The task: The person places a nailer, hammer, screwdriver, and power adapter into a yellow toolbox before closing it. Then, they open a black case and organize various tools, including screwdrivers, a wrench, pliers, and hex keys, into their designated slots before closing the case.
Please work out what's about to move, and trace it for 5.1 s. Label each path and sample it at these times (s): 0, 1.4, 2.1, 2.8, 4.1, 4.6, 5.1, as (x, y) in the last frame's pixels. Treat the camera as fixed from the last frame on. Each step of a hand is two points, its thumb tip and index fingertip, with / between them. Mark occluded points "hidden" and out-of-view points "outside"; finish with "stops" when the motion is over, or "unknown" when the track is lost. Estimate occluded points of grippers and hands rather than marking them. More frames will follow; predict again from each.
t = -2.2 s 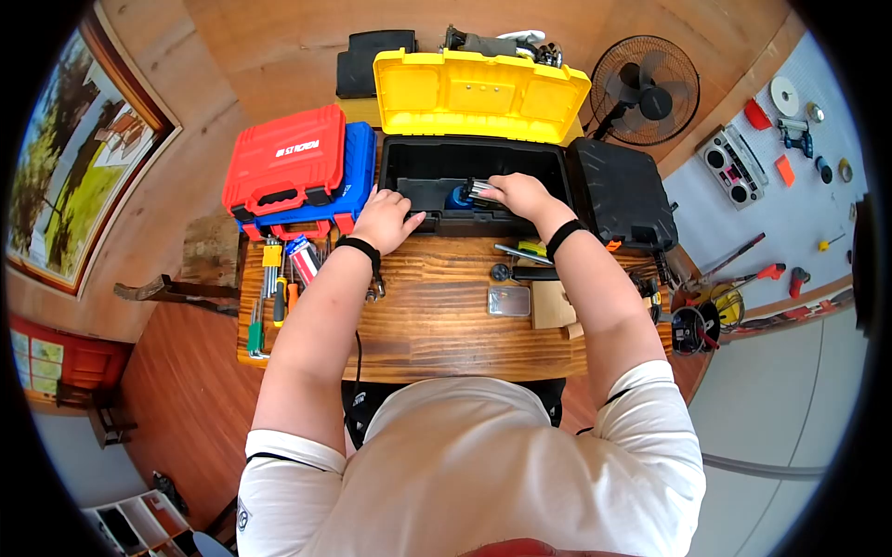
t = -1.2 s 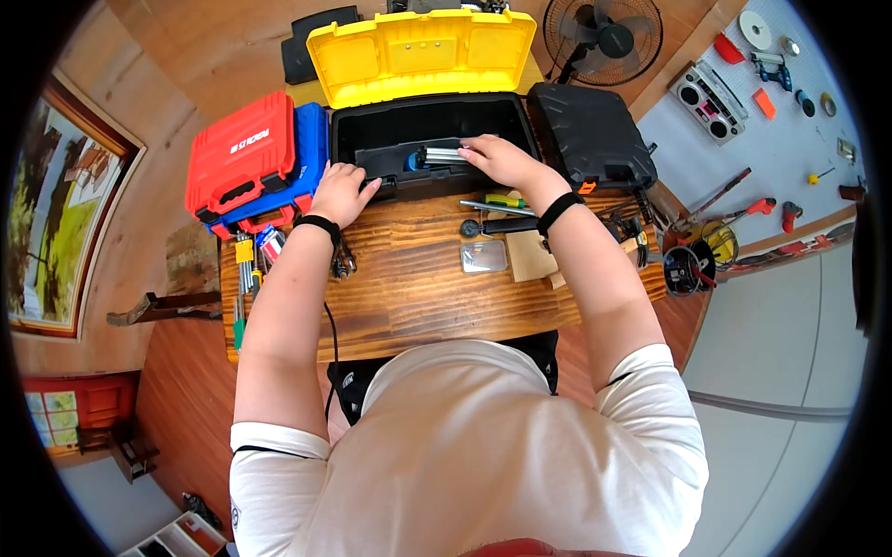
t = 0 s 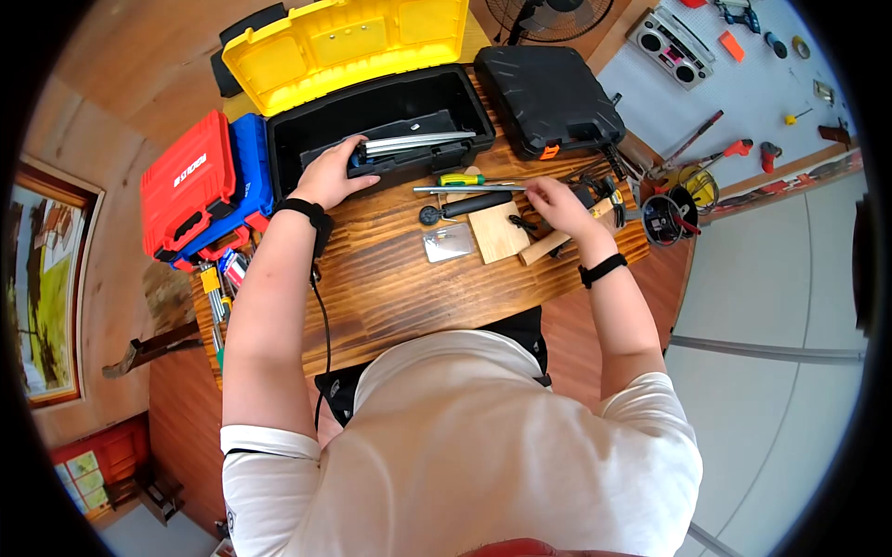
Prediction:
blue and silver nailer: (407, 143) (404, 138) (387, 141) (379, 142) (397, 139) stops
wooden-handled hammer: (569, 231) (658, 187) (376, 104) (341, 97) (357, 116) (341, 123) (359, 125)
right hand: (530, 194)/(527, 184) (655, 151)/(659, 160) (356, 114)/(362, 102) (324, 120)/(328, 108) (385, 98)/(388, 88) (374, 102)/(376, 95) (381, 93)/(396, 101)

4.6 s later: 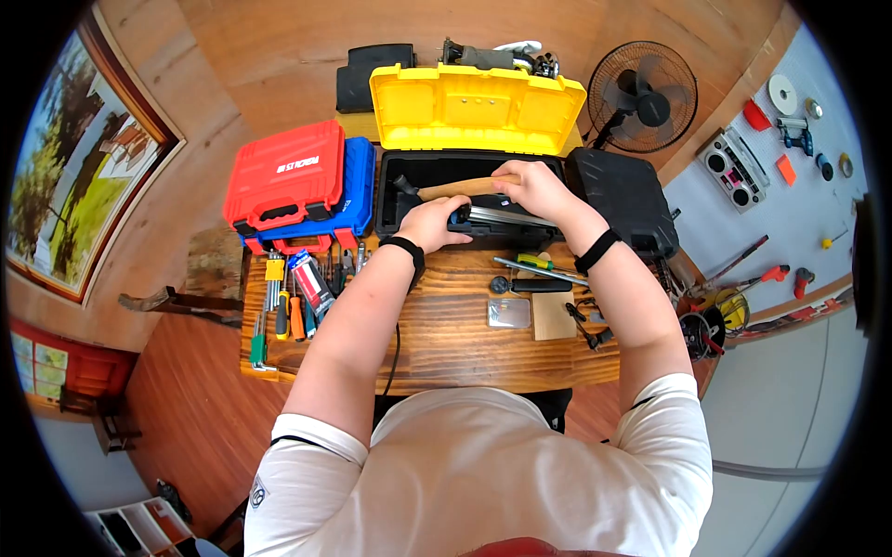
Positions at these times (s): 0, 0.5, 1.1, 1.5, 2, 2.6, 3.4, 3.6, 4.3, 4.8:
wooden-handled hammer: (457, 188) (462, 194) (493, 205) stops
claw hammer with teal and black grip: (656, 303) (656, 303) (656, 303) (656, 303) (656, 303) (669, 316) (658, 327) (664, 323) (606, 226) (457, 178)
right hand: (495, 182)/(496, 175) (493, 173)/(502, 183) (569, 181)/(559, 176) (622, 276)/(617, 272) (643, 309)/(660, 299) (625, 314)/(624, 327) (631, 335)/(639, 337) (640, 334)/(650, 335) (617, 264)/(623, 244) (487, 185)/(485, 178)

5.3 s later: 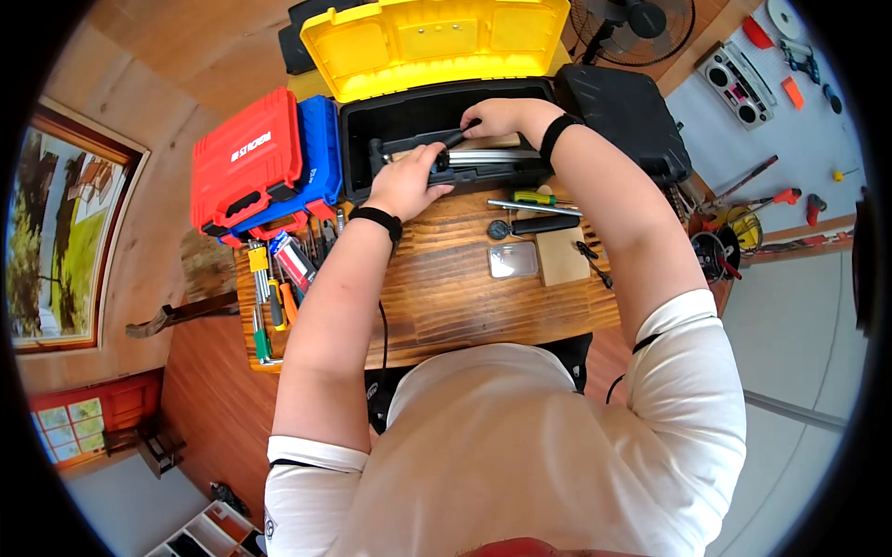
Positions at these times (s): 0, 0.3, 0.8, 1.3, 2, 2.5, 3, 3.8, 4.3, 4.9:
long silver metal tube: (538, 207) (538, 207) (538, 207) (538, 201) (538, 195) (543, 211) (540, 213) (556, 225) (553, 235) (529, 205)
black side handle with ring clamp: (535, 224) (535, 224) (535, 224) (535, 224) (535, 224) (535, 224) (535, 224) (533, 217) (506, 210) (505, 216)
thin bent metal rod: hidden hidden hidden hidden hidden hidden hidden (524, 218) (524, 231) (492, 211)
right hand: (466, 133)/(464, 127) (548, 120)/(538, 123) (574, 216)/(574, 191) (555, 208)/(554, 199) (552, 205)/(548, 197) (542, 211)/(547, 197) (545, 210)/(549, 199) (569, 214)/(564, 193) (562, 220)/(555, 201) (541, 218)/(540, 195)

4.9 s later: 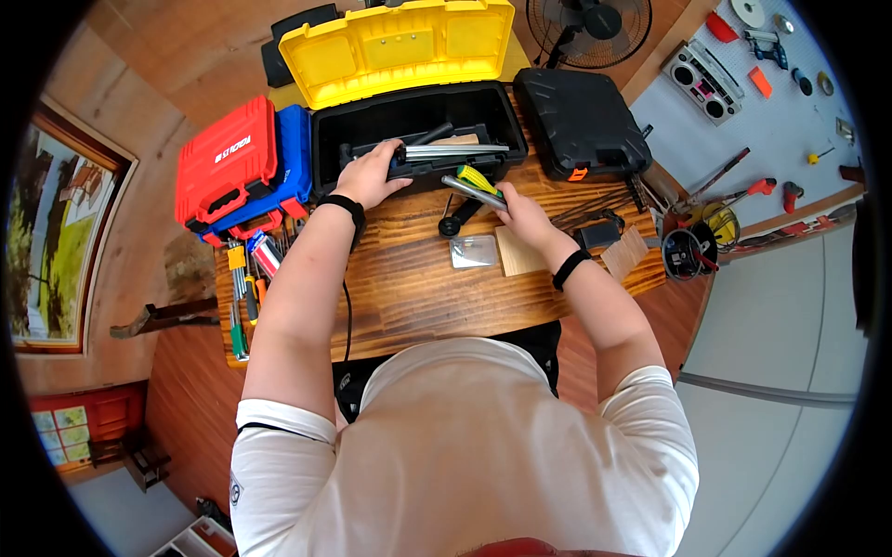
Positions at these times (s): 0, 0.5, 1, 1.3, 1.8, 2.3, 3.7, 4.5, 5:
long silver metal tube: (485, 196) (477, 215) (459, 119) (448, 108) (447, 111) (466, 81) (397, 127) stops
yellow-green screwdriver: (479, 181) (455, 201) (457, 105) (445, 97) (445, 101) (465, 72) (370, 144) stops
black side handle with ring clamp: (466, 210) (482, 230) (493, 223) (493, 223) (493, 223) (493, 223) (493, 223) (493, 223) (486, 220)
thin bent metal rod: (450, 203) (441, 224) (429, 130) (428, 125) (427, 128) (447, 142) (462, 113) (430, 132) (430, 132)
left hand: (408, 177)/(397, 140) (407, 178)/(397, 140) (414, 171)/(400, 134) (412, 145)/(405, 138) (417, 151)/(407, 137) (415, 151)/(404, 134) (420, 155)/(405, 138) (418, 162)/(406, 135) (415, 170)/(405, 136)
right hand: (497, 208)/(495, 186) (487, 197)/(474, 179) (463, 136)/(473, 122) (454, 125)/(464, 117) (456, 128)/(466, 119) (485, 93)/(495, 84) (491, 79)/(486, 78) (507, 190)/(491, 182) (488, 220)/(482, 208)

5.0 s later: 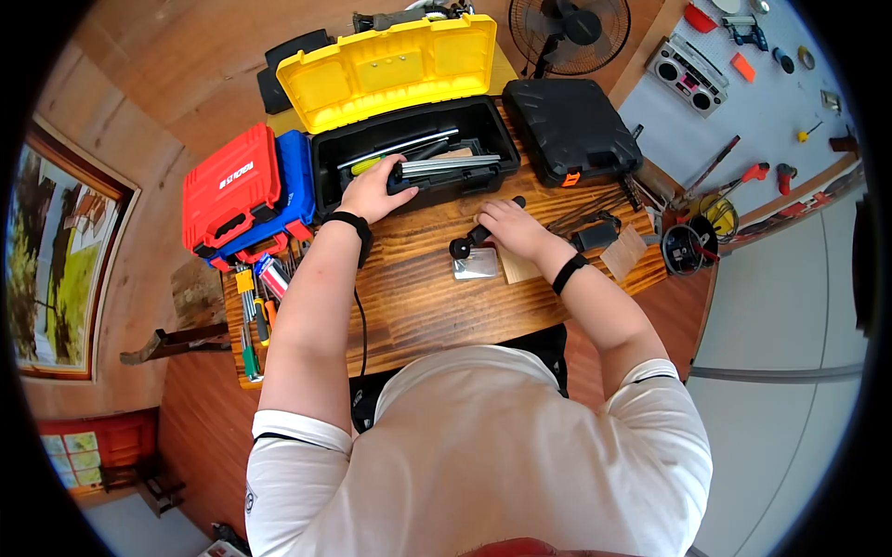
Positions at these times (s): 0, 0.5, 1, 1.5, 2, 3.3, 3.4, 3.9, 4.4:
black side handle with ring clamp: (485, 230) (431, 136) (428, 151) stops
small rounded wooden piece: (486, 212) (486, 212) (491, 212) (495, 212) (484, 234) hidden hidden hidden hidden
small clear plastic box: (475, 263) (475, 263) (475, 263) (475, 263) (475, 263) (475, 263) (470, 266) (510, 264) (519, 270)
right hand: (487, 230)/(480, 219) (447, 140)/(438, 120) (490, 230)/(477, 215) (488, 228)/(482, 215) (496, 247)/(497, 217) (460, 243)/(456, 224) (473, 274)/(465, 234) (519, 276)/(516, 241) (518, 276)/(527, 234)

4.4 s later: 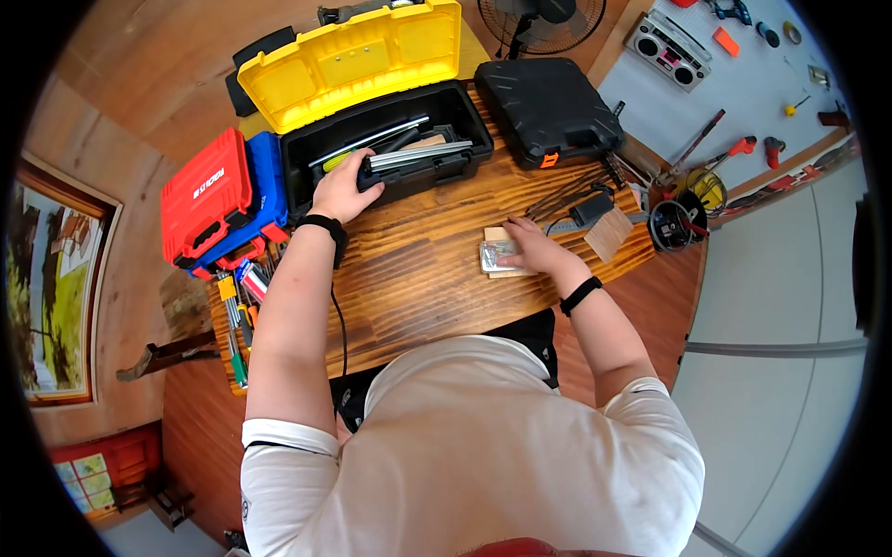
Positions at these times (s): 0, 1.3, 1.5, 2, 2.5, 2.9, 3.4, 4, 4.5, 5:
small clear plastic box: (500, 256) (471, 280) (461, 173) (417, 138) hidden hidden hidden hidden hidden hidden
square wooden block: (510, 252) (476, 282) (448, 175) (416, 132) (431, 139) stops
black power adapter with cord: (591, 210) (591, 210) (591, 210) (591, 210) (591, 210) (596, 208) (606, 210) (540, 35) (377, 10) (414, 129)
right hand: (499, 263)/(506, 219) (472, 295)/(479, 260) (457, 184)/(470, 160) (426, 138)/(417, 115) (575, 167)/(578, 163) (573, 204)/(584, 197) (597, 202)/(604, 200) (540, 55)/(539, 22) (373, 38)/(370, 0) (439, 120)/(418, 103)

